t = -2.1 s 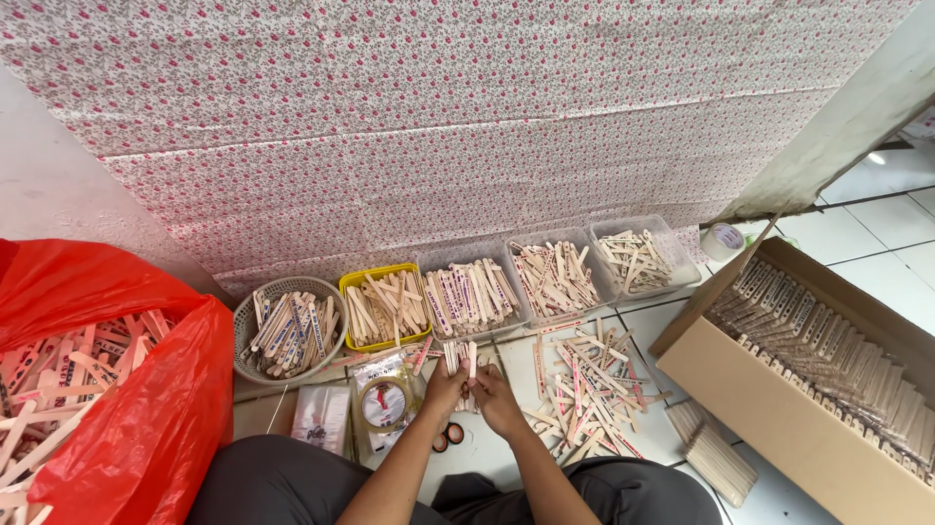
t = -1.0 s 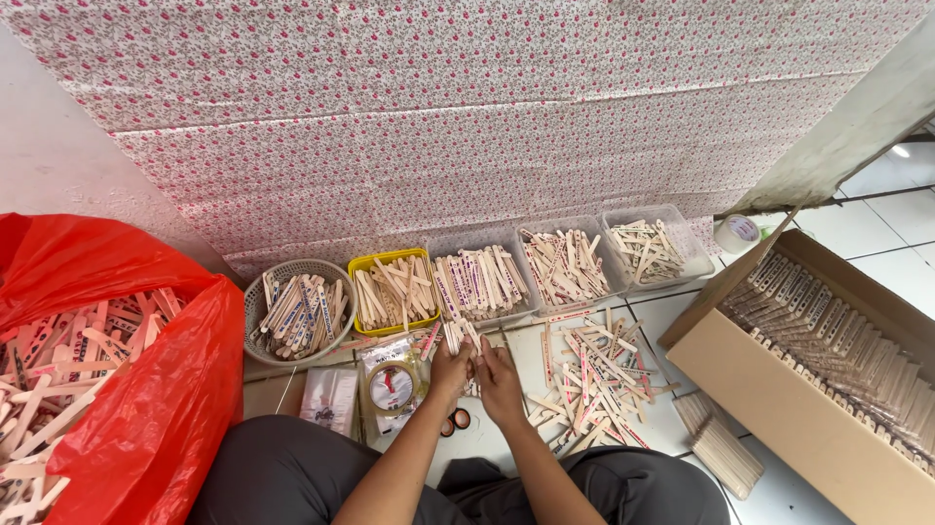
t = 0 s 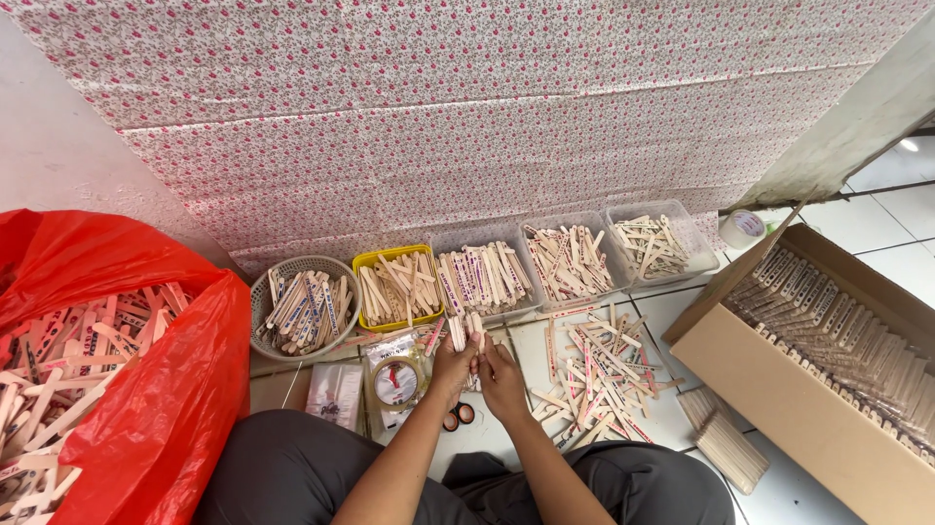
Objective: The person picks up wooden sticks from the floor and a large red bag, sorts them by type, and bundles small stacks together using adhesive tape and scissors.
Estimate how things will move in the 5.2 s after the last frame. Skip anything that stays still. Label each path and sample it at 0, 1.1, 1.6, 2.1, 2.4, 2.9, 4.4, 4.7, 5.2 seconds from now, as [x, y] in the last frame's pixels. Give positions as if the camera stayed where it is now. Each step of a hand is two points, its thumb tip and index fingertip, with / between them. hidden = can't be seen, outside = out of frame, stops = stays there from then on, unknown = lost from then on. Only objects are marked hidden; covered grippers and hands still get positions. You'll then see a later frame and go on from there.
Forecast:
stack of wooden sticks: [460, 335] [456, 339] [467, 339] [463, 337] [457, 336] [460, 340] [464, 365] [433, 351] [434, 349]
left hand: [479, 330]/[474, 336] [474, 331]/[470, 338] [488, 337]/[482, 347] [484, 335]/[476, 345] [472, 328]/[472, 337] [457, 331]/[464, 335] [479, 345]/[480, 351] [440, 327]/[445, 338] [437, 328]/[438, 337]
right hand: [483, 355]/[485, 331] [481, 354]/[482, 337] [490, 350]/[489, 334] [479, 358]/[481, 335] [480, 353]/[482, 333] [473, 359]/[477, 335] [457, 416]/[490, 316] [484, 373]/[497, 369] [468, 376]/[481, 362]

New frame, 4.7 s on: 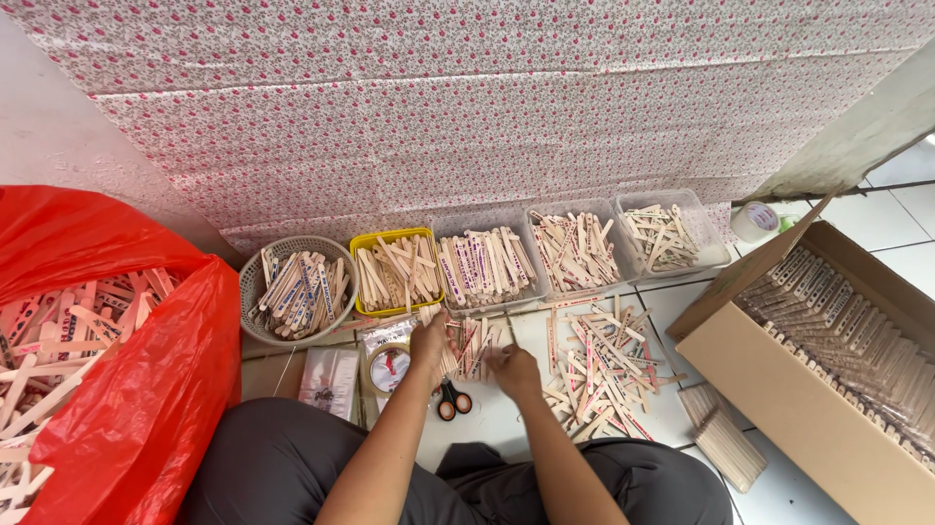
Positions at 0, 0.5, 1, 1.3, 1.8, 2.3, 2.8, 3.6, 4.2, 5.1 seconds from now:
left hand: [444, 310]/[449, 322] [442, 311]/[442, 320] [443, 313]/[446, 325] [444, 314]/[448, 327] [475, 320]/[465, 322] [473, 318]/[462, 315] [471, 319]/[461, 314] [470, 319]/[460, 315] [483, 320]/[465, 315] [478, 317]/[465, 314]
right hand: [486, 357]/[500, 353] [471, 360]/[484, 346] [496, 353]/[498, 348] [501, 342]/[494, 344] [480, 339]/[467, 344] [482, 335]/[473, 323] [486, 331]/[476, 325] [480, 330]/[476, 321] [482, 336]/[483, 318] [486, 338]/[487, 314]

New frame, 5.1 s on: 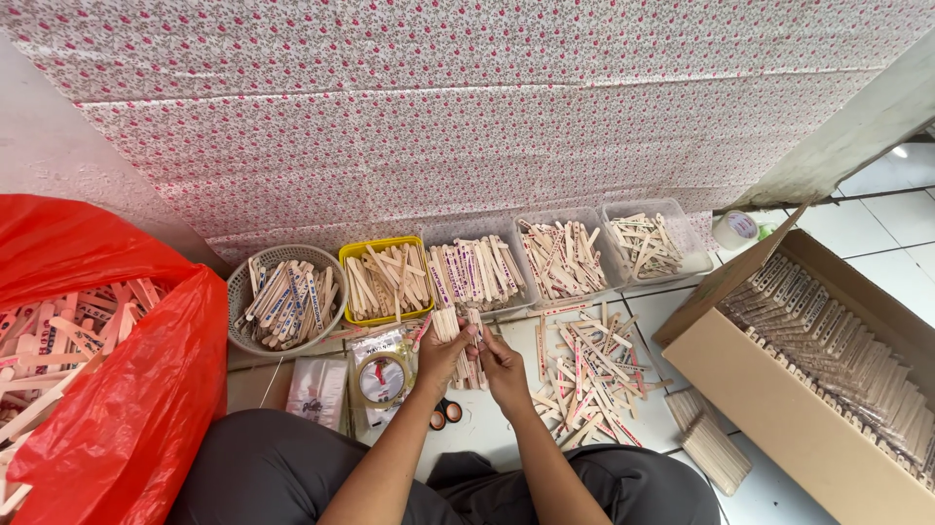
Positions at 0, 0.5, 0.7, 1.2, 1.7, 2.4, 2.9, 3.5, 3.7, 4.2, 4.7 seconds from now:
stack of wooden sticks: [446, 330] [448, 331] [447, 333] [446, 336] [453, 345] [451, 357] [441, 345] [422, 332] [439, 338] [457, 348] [457, 348]
left hand: [474, 325]/[461, 323] [468, 326]/[453, 321] [472, 330]/[456, 323] [470, 333]/[455, 325] [452, 335]/[447, 333] [475, 340]/[476, 345] [454, 322]/[449, 324] [428, 311]/[428, 312] [440, 316]/[444, 317] [460, 326]/[468, 323] [433, 315]/[452, 312]
right hand: [482, 346]/[482, 322] [478, 352]/[477, 327] [474, 356]/[476, 329] [483, 347]/[486, 324] [468, 363]/[465, 333] [439, 422]/[480, 309] [456, 371]/[462, 345] [513, 349]/[513, 328] [482, 345]/[479, 335] [484, 351]/[480, 358] [481, 343]/[479, 351]

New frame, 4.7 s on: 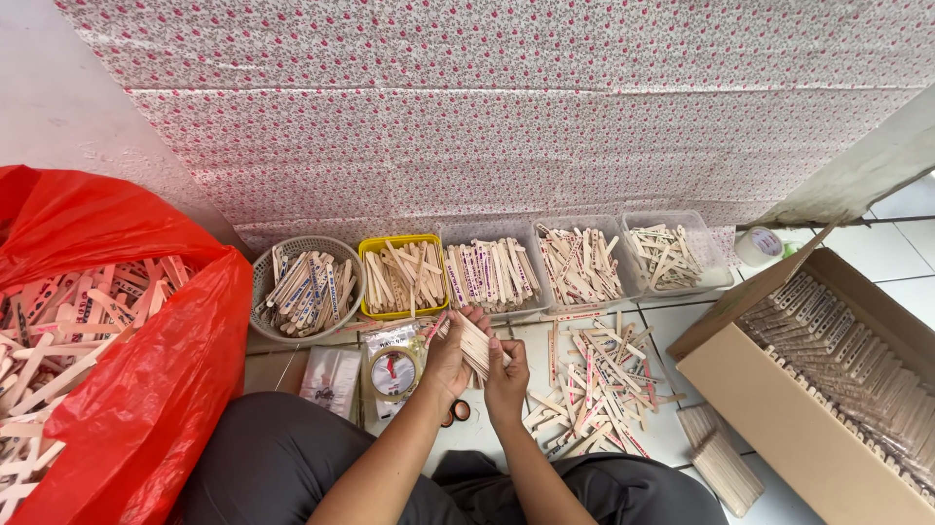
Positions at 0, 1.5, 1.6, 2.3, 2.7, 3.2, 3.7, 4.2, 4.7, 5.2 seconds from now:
stack of wooden sticks: [473, 344] [476, 344] [474, 343] [477, 348] [481, 341] [515, 326] [520, 329] [520, 339] [520, 343] [520, 349]
yellowish clear tape roll: [393, 373] [393, 373] [393, 373] [393, 373] [393, 373] [375, 374] [304, 364] [263, 392] stops
printed packet of plastic bags: [393, 369] [393, 369] [393, 369] [393, 369] [393, 369] [393, 369] [393, 369] [394, 365] [413, 370] [396, 386]
left hand: [452, 310]/[470, 309] [435, 311]/[462, 311] [435, 311]/[460, 310] [447, 312]/[459, 317] [441, 313]/[465, 319] [377, 341]/[377, 332] [358, 323]/[357, 333] [404, 367]/[402, 358] [410, 344]/[410, 345] [406, 313]/[400, 317]
right hand: [498, 340]/[495, 349] [507, 339]/[502, 336] [506, 340]/[500, 337] [502, 340]/[494, 339] [511, 339]/[501, 338] [548, 331]/[540, 330] [553, 333]/[547, 331] [551, 340]/[544, 337] stops

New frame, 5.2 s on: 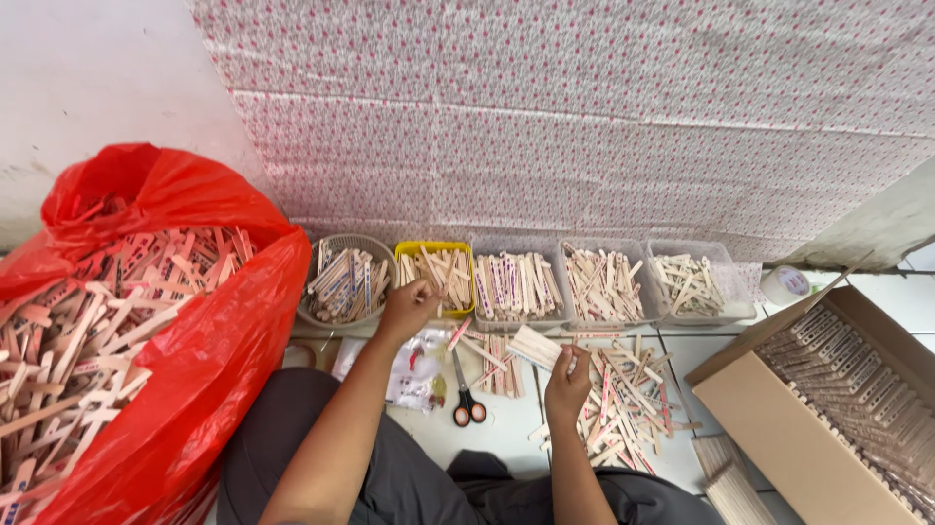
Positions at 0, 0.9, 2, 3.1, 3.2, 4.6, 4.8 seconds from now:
stack of wooden sticks: [541, 350] [519, 356] [579, 342] [551, 351] [538, 351] [476, 350] [482, 344]
small clear plastic bag: [428, 315] [491, 384] [486, 331] [491, 343] [494, 341] [479, 347] [488, 346]
left hand: [436, 303]/[430, 306] [499, 375]/[491, 358] [497, 322]/[495, 324] [495, 329]/[503, 337] [489, 325]/[500, 332] [492, 328]/[484, 321] [507, 339]/[500, 332]
right hand: [570, 348]/[565, 347] [545, 353]/[538, 355] [614, 351]/[602, 352] [575, 370]/[581, 359] [566, 372]/[571, 360] [490, 383]/[494, 344] [492, 376]/[497, 347]

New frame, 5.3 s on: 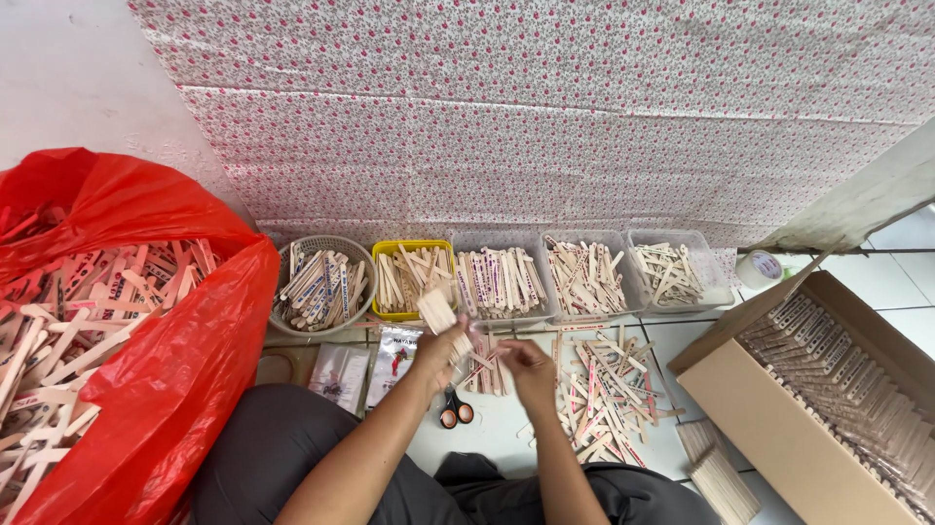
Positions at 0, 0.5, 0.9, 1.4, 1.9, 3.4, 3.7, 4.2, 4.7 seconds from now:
stack of wooden sticks: [444, 321] [420, 311] [416, 303] [417, 309] [414, 310] [422, 314] stops
small clear plastic bag: [453, 325] [427, 311] [421, 299] [422, 305] [419, 305] [428, 309] stops
few printed wooden sticks: hidden hidden hidden [516, 370] [514, 366] [515, 362] [515, 359] [516, 361] [523, 352]
left hand: [465, 317]/[458, 323] [444, 299]/[440, 310] [433, 292]/[429, 302] [435, 296]/[431, 306] [435, 298]/[429, 307] [443, 303]/[438, 310] stops
right hand: [498, 356]/[499, 345] [477, 365]/[472, 350] [482, 393]/[477, 378] [498, 370]/[519, 376] [508, 377]/[516, 374] [510, 360]/[500, 363] [513, 357]/[500, 352] [514, 357]/[506, 351] [525, 351]/[512, 346]

